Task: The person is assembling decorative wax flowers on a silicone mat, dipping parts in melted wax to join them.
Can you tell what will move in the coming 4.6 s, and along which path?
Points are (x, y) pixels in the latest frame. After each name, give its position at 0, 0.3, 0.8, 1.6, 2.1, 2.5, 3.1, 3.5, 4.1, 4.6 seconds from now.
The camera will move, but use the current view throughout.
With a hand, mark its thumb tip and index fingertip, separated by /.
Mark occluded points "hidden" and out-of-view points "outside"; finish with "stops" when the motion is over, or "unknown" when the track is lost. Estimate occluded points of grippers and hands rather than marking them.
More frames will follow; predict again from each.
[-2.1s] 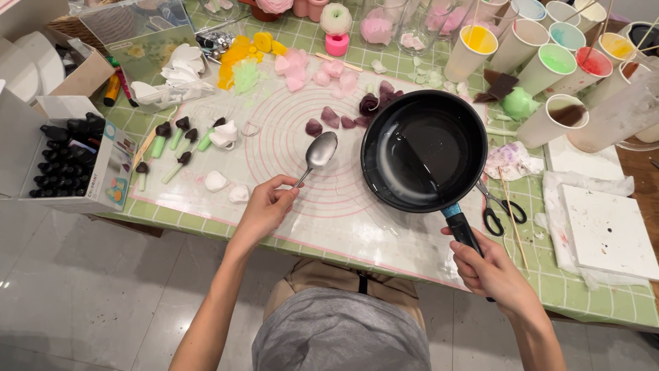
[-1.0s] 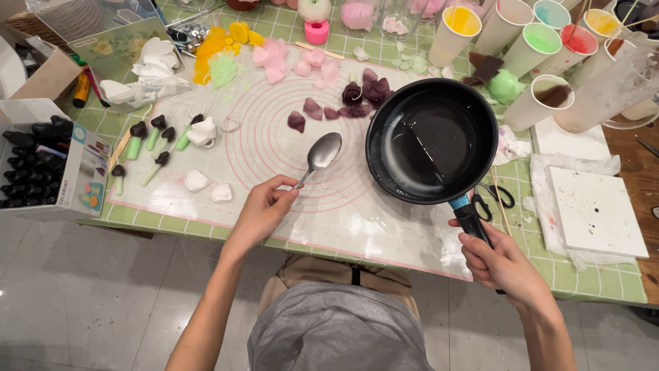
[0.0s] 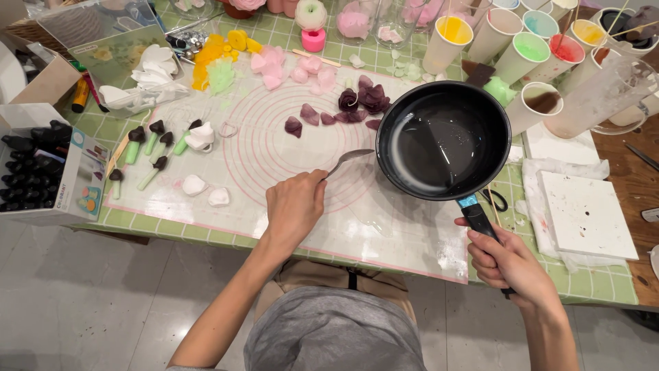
black frying pan: (443, 141) (457, 138) (582, 159) (652, 200) (648, 195) (633, 186) stops
metal spoon: (347, 157) (366, 178) (346, 191) (358, 182) (357, 212) (371, 198) (362, 198) stops
left hand: (324, 183)/(323, 175) (338, 200)/(341, 192) (306, 194)/(307, 193) (333, 188)/(331, 185) (326, 209)/(327, 204) (340, 199)/(341, 194) (331, 204)/(328, 199) stops
right hand: (472, 235)/(456, 225) (477, 234)/(460, 223) (561, 258)/(536, 243) (619, 278)/(599, 265) (645, 271)/(598, 266) outside/(651, 302) (404, 175)/(404, 169) (410, 174)/(412, 175) (448, 193)/(450, 191) (404, 176)/(405, 171)

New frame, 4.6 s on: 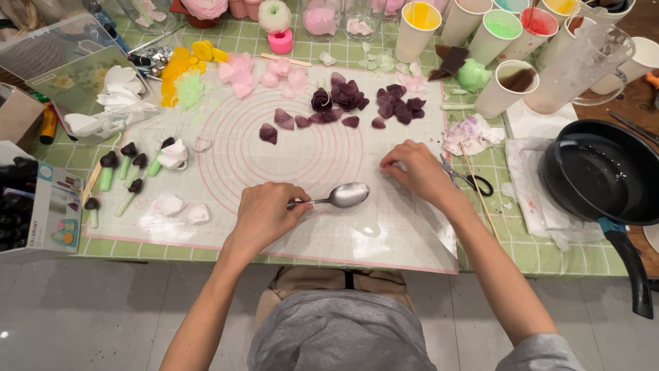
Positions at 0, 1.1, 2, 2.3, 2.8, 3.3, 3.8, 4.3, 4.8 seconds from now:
metal spoon: (340, 197) (357, 182) (347, 182) (316, 171) (304, 175) (294, 192) (308, 200) (318, 171) (325, 173)
left hand: (308, 208)/(306, 203) (332, 189)/(329, 188) (324, 193)/(322, 193) (295, 184)/(290, 187) (283, 189)/(279, 187) (270, 209)/(266, 205) (285, 218)/(282, 215) (297, 182)/(294, 185) (298, 186)/(296, 185)
right hand: (385, 172)/(385, 166) (432, 173)/(435, 167) (427, 177)/(429, 172) stops

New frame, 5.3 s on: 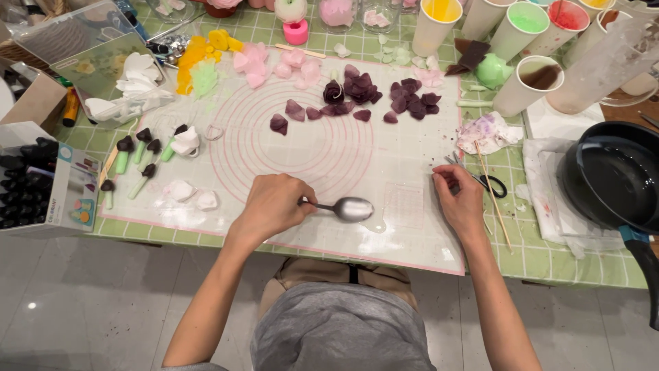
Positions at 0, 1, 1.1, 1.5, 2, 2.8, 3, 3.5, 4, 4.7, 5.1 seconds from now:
metal spoon: (343, 208) (356, 204) (353, 213) (372, 199) (368, 205) (316, 194) (327, 212) (295, 182) (316, 151) (337, 213) (336, 208)
left hand: (312, 209)/(312, 203) (326, 205)/(326, 198) (320, 211)/(321, 204) (343, 196)/(344, 191) (339, 202)/(339, 197) (287, 208)/(284, 202) (297, 223)/(294, 217) (268, 199)/(263, 194) (276, 175)/(274, 173) (295, 219)/(296, 220) (295, 217)/(297, 215)

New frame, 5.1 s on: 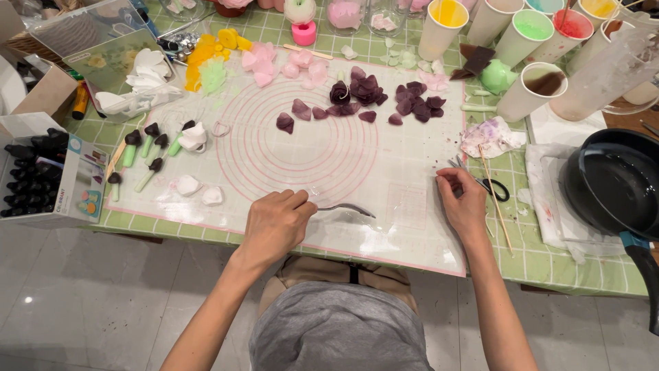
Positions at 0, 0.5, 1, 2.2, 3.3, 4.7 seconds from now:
metal spoon: (345, 206) (343, 204) (344, 207) (350, 188) (525, 86) (492, 142)
long wooden skewer: (496, 200) (496, 200) (496, 200) (496, 200) (550, 166) (529, 183)
left hand: (304, 214)/(306, 213) (301, 213)/(303, 211) (302, 215)/(305, 213) (316, 200)/(313, 198) (495, 91)/(485, 90) (464, 135)/(463, 129)
right hand: (440, 179)/(440, 174) (440, 179)/(441, 173) (440, 178)/(441, 173) (439, 182)/(441, 176) (547, 171)/(550, 157) (530, 192)/(530, 178)

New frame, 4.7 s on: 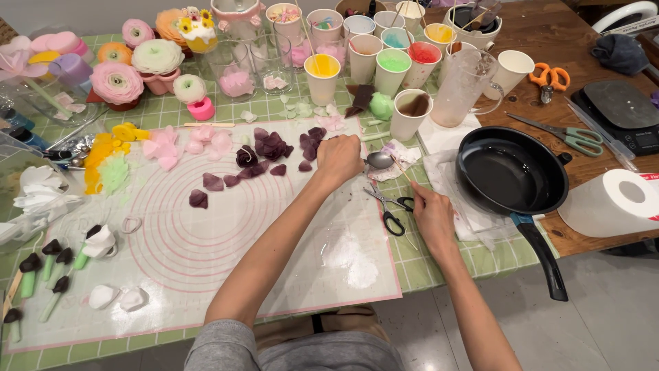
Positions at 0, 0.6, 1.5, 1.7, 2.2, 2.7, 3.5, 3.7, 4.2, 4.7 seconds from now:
metal spoon: (376, 160) (370, 144) (383, 136) (395, 133) (405, 137) (491, 152) (494, 167) (485, 177) (489, 185) hidden
left hand: (352, 161)/(349, 156) (348, 148)/(345, 161) (357, 144)/(357, 159) (367, 143)/(368, 156) (375, 157)/(379, 158) (448, 158)/(460, 150) (458, 171)/(462, 169) (461, 174)/(467, 168) (463, 182)/(471, 179) (413, 192)/(426, 177)
right hand: (417, 193)/(414, 181) (416, 192)/(413, 184) (412, 190)/(415, 175) (410, 187)/(408, 174) (413, 189)/(408, 177) (407, 197)/(406, 190) (401, 199)/(403, 192) (398, 200)/(403, 190) (393, 205)/(402, 190) (398, 204)/(403, 196)

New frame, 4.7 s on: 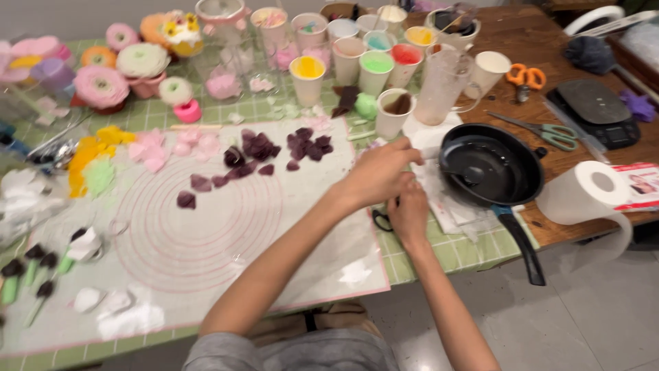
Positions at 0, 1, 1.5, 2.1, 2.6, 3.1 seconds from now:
left hand: (408, 178)/(420, 164) (162, 247)/(161, 244) (158, 247)/(157, 243) (163, 246)/(162, 243) (168, 247)/(167, 245) (169, 246)/(168, 244)
right hand: (394, 194)/(398, 187) (382, 187)/(386, 177) (315, 160)/(306, 160) (322, 177)/(318, 169) (282, 175)/(279, 170) (282, 168)/(282, 165)

